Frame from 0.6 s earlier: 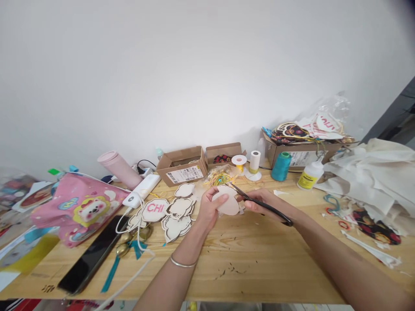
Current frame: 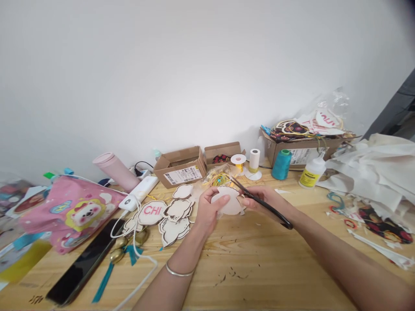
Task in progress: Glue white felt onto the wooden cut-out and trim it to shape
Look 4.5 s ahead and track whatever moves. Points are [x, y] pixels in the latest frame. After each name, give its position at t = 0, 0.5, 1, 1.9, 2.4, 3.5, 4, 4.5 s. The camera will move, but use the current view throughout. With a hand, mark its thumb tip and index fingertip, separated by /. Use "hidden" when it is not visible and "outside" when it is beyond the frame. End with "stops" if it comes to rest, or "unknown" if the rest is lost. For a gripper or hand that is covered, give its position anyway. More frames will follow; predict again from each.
white felt-covered wooden cut-out: [229, 201] [230, 200] [237, 209] [215, 192] [226, 195] [230, 197] stops
black scissors: [258, 200] [255, 199] [255, 207] [245, 197] [249, 196] [251, 190] stops
left hand: [229, 196]/[224, 191] [238, 201]/[238, 196] [235, 203]/[239, 196] [219, 187]/[214, 181] [222, 189]/[224, 184] [229, 193]/[228, 186] stops
right hand: [241, 202]/[236, 199] [243, 197]/[237, 183] [247, 202]/[239, 196] [237, 198]/[244, 196] [238, 196]/[246, 196] [243, 192]/[246, 179] stops

